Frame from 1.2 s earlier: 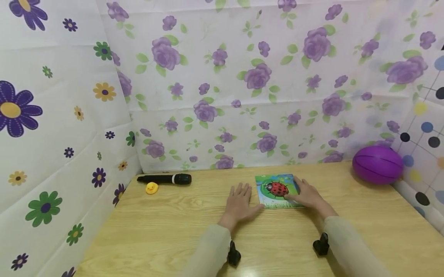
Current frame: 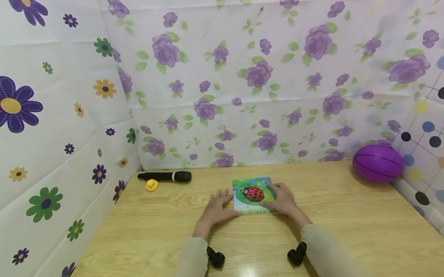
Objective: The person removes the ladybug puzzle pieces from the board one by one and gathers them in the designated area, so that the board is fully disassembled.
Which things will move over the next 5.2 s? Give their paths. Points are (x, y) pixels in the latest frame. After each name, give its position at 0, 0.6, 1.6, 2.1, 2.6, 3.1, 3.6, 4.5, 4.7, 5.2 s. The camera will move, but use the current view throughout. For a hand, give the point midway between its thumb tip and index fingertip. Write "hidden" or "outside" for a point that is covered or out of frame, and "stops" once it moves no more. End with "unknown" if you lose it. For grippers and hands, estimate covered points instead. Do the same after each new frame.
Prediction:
ladybug puzzle board: (254, 195) (238, 198) (229, 202) stops
green corner puzzle piece: hidden hidden hidden (214, 189) (214, 190) (214, 190) (215, 190) (232, 182) (250, 180) (271, 182)
left hand: (234, 201) (217, 204) (209, 198) (208, 195) stops
right hand: (260, 191) (243, 194) (233, 187) (217, 186) (216, 190) (216, 191) (216, 189) (234, 177) (250, 175) (270, 177)

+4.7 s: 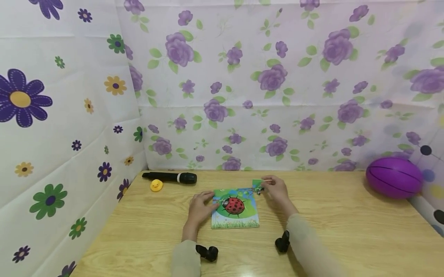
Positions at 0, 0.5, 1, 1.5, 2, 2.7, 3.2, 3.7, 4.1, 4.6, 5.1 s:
green corner puzzle piece: (258, 185) (279, 189) (281, 191) stops
right hand: (257, 180) (279, 183) (282, 187) (276, 182) (246, 186) (232, 193) stops

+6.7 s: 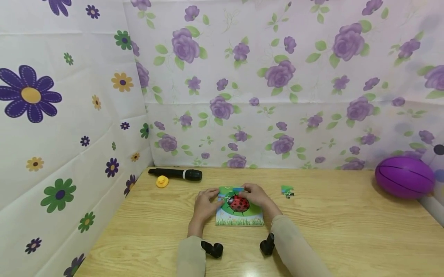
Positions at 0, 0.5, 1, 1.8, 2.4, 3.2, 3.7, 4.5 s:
blue and red edge puzzle piece: (238, 192) (239, 191) (239, 188) (257, 179) (280, 178) (302, 189) stops
right hand: (236, 192) (240, 192) (240, 189) (257, 175) (280, 176) (301, 185) stops

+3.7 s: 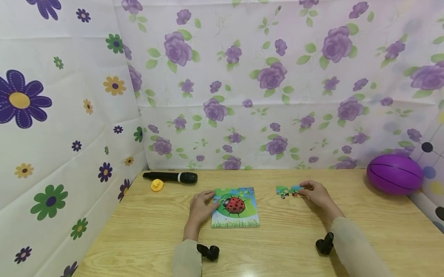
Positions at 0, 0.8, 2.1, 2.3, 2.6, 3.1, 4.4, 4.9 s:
right hand: (294, 187) (293, 187) (240, 195) (239, 197) (239, 198) (239, 199) (241, 193) (245, 189)

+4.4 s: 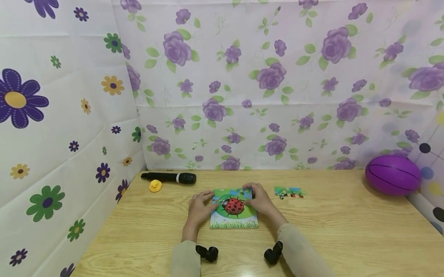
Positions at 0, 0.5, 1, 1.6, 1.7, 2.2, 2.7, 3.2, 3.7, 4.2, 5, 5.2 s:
blue-green corner puzzle piece: (247, 193) (250, 192) (266, 185) (295, 183) (301, 182) (311, 189) (312, 192) stops
right hand: (240, 194) (244, 190) (260, 183) (290, 179) (296, 179) (307, 184) (308, 188) (307, 190) (307, 189) (295, 184) (230, 195) (226, 199)

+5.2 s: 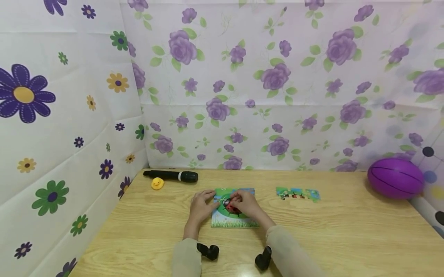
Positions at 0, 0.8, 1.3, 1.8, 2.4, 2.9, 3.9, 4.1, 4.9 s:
green and black edge puzzle piece: (221, 207) (222, 206) (221, 206) (222, 205) (222, 205) (222, 203) (264, 194) (271, 195) (284, 200)
right hand: (227, 198) (224, 205) (224, 202) (223, 203) (223, 203) (223, 198) (264, 189) (271, 190) (283, 196)

